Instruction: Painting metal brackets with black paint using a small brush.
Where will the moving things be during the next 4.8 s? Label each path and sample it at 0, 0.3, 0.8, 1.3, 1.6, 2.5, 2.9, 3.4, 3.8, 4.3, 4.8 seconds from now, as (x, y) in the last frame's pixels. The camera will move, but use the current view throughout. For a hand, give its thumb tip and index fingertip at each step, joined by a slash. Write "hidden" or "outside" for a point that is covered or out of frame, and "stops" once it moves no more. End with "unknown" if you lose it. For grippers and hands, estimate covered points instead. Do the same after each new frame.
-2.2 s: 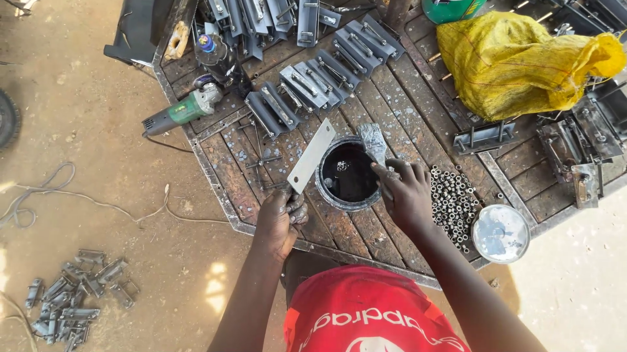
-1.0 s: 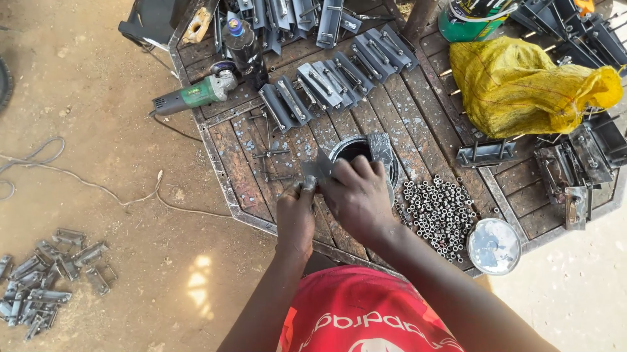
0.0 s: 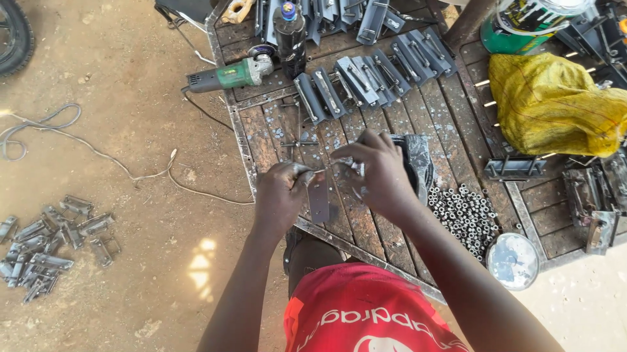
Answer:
steel angle bracket with holes: (318, 196) (287, 200) (260, 195) (262, 184) (285, 182) (325, 195) (332, 200) (344, 213) (336, 237) (312, 250) (292, 228)
square U-bolt: (301, 149) (301, 149) (303, 146) (306, 162) (321, 173) (349, 202) (354, 204) (345, 213) (330, 240) (298, 249) (280, 225)
left hand: (308, 174)/(309, 172) (262, 180)/(266, 180) (234, 180)/(239, 183) (238, 165)/(246, 168) (258, 161)/(265, 163) (303, 177)/(306, 182) (307, 180)/(307, 183) (323, 186)/(322, 191) (326, 210)/(332, 207) (307, 213)/(318, 210) (314, 206)/(322, 203)
right hand: (340, 167)/(334, 163) (341, 154)/(337, 147) (304, 169)/(307, 167) (314, 173)/(316, 173) (331, 186)/(324, 184) (362, 214)/(351, 212) (368, 216)/(355, 211) (359, 216)/(365, 200) (377, 195)/(356, 174) (343, 229)/(333, 227) (321, 229)/(312, 215)

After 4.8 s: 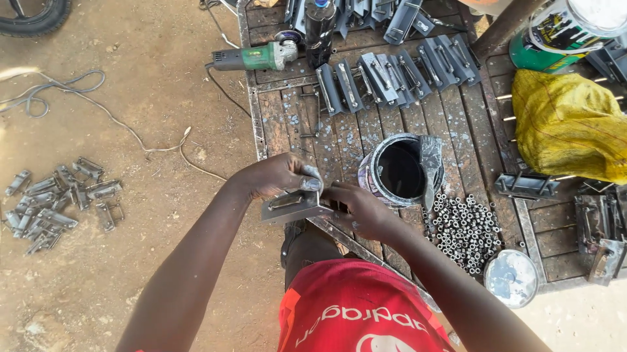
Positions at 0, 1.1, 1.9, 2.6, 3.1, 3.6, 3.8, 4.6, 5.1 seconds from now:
small paintbrush: (431, 168) (431, 168) (431, 168) (437, 157) (410, 166) (413, 167) (434, 172) (454, 189) (470, 193)
steel angle bracket with holes: (296, 207) (313, 192) (335, 173) (344, 161) (344, 162) (347, 161) (362, 162) (374, 165) (379, 161)
square U-bolt: (285, 201) (324, 212) (334, 197) (339, 156) (340, 157) hidden hidden hidden hidden
left hand: (321, 189)/(329, 187) (324, 184)/(338, 196) (340, 178)/(339, 197) (344, 168)/(317, 179) (348, 165)/(315, 183) (356, 161)/(317, 180) (372, 157)/(330, 170) (383, 157)/(344, 164) (392, 157)/(346, 159)
right hand: (325, 211)/(317, 197) (323, 193)/(319, 198) (347, 193)/(338, 191) (431, 183)/(431, 162) (407, 172)/(407, 160) (430, 166)/(423, 159) (452, 172)/(449, 165) (476, 191)/(479, 182) (473, 199)/(480, 187)

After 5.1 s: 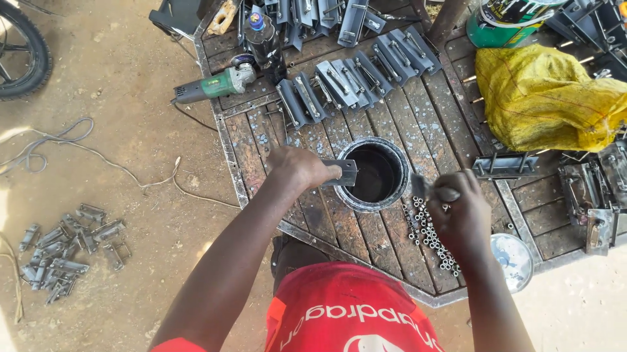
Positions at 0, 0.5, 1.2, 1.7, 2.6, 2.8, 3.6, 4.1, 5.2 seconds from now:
small paintbrush: (431, 191) (410, 188) (385, 184) (411, 182) (390, 157) (392, 157) (381, 158) (396, 155) (394, 165)
steel angle bracket with holes: (336, 173) (337, 175) (349, 181) (343, 177) (328, 184) (328, 182) (322, 181) (318, 193) (321, 196)
square U-bolt: hidden hidden hidden hidden (340, 193) (338, 188) (333, 189) (313, 192) hidden
left hand: (346, 169)/(305, 177) (350, 167)/(304, 177) (360, 181)/(312, 185) (352, 170)/(309, 187) (310, 185)/(319, 193) (312, 184)/(320, 199) (308, 179)/(318, 197) (308, 181)/(295, 202) (329, 183)/(304, 199)
right hand: (432, 197)/(437, 185) (433, 181)/(433, 181) (391, 187)/(394, 181) (424, 179)/(425, 172) (407, 146)/(406, 142) (409, 149)/(406, 143) (401, 152)/(396, 146) (410, 150)/(407, 149) (403, 173)/(399, 165)

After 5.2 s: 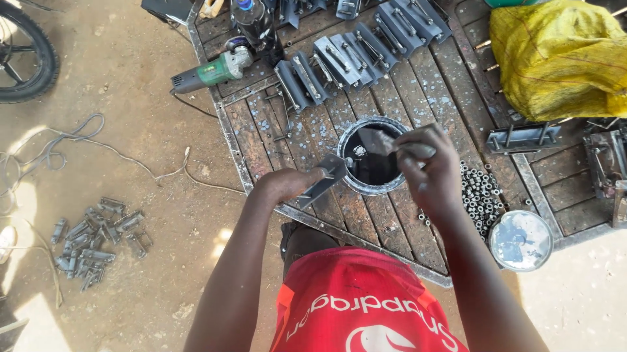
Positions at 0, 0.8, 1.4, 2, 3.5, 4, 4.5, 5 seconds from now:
small paintbrush: (394, 146) (401, 139) (388, 149) (381, 145) stops
steel angle bracket with holes: (321, 181) (311, 158) (289, 168) (273, 199) (312, 173) (325, 172) (339, 171) (331, 169)
square U-bolt: (285, 114) (285, 114) (285, 114) (285, 114) (311, 149) (326, 160) (334, 163) (329, 168)
left hand: (328, 167)/(306, 185) (299, 152)/(294, 179) (281, 169)/(296, 189) (269, 209)/(271, 220) (313, 204)/(288, 166) (328, 208)/(303, 161) (341, 205)/(317, 155) (329, 201)/(303, 157)
right hand: (404, 154)/(398, 146) (413, 151)/(410, 139) (392, 193)/(390, 177) (291, 139)/(292, 135) (335, 189)/(326, 153) (348, 196)/(339, 161) (352, 192)/(343, 170) (400, 197)/(421, 182)

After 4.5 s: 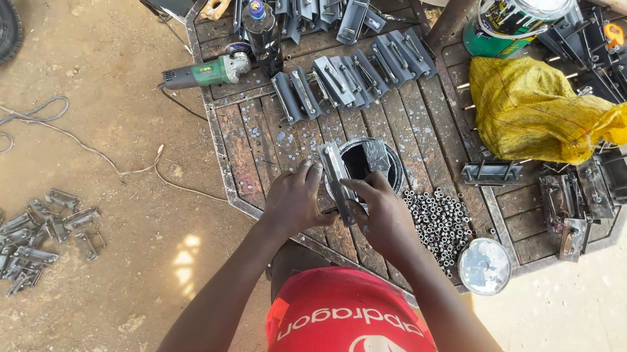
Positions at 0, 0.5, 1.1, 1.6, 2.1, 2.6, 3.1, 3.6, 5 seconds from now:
small paintbrush: (377, 159) (377, 159) (385, 168) (396, 144) (380, 134) (389, 157) (390, 200) (371, 185) hidden
steel angle bracket with holes: (338, 184) (327, 183) (328, 189) (334, 188) (346, 197) (350, 197) (331, 176) (334, 193) (282, 160)
square U-bolt: (336, 176) (327, 181) (328, 186) (335, 186) (345, 195) (350, 194) (329, 171) (334, 190) (281, 157)
left hand: (335, 218)/(316, 166) (323, 212)/(301, 167) (320, 214)/(304, 170) (330, 218)/(313, 169) (335, 229)/(321, 175) (339, 231)/(330, 174) (328, 205)/(305, 157) (331, 221)/(311, 174) (248, 182)/(233, 147)
right hand: (351, 205)/(343, 183) (388, 215)/(408, 202) (393, 206)/(396, 176) (418, 135)/(412, 136) (390, 129)/(391, 131) (400, 154)/(393, 156) (396, 202)/(392, 200) (359, 194)/(364, 181) (266, 153)/(286, 139)

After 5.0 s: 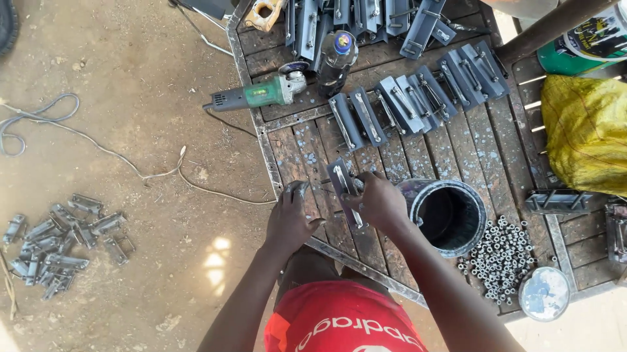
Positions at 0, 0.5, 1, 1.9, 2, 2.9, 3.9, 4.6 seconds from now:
small paintbrush: hidden (384, 158) (351, 149) (468, 209) stops
steel angle bracket with holes: (347, 194) (345, 121) (346, 127) stops
square U-bolt: (348, 194) (345, 121) (346, 126) stops
steel angle bracket with bolts: (558, 201) (558, 201) (558, 201) (558, 201) (558, 201) (547, 215) (479, 258) (485, 261)
left hand: (320, 225)/(302, 187) (291, 196)/(279, 176) (346, 135)/(340, 134) (423, 213)/(412, 209) (441, 224)/(430, 220) (518, 281)/(512, 277) (488, 261)/(481, 258) (480, 257)/(467, 255)
right hand: (345, 201)/(361, 181) (341, 139)/(349, 123) (340, 169)/(344, 159) (454, 253)/(466, 236) (466, 259)/(475, 246) (547, 235)/(567, 222) (500, 270)/(499, 267) (508, 278)/(493, 275)

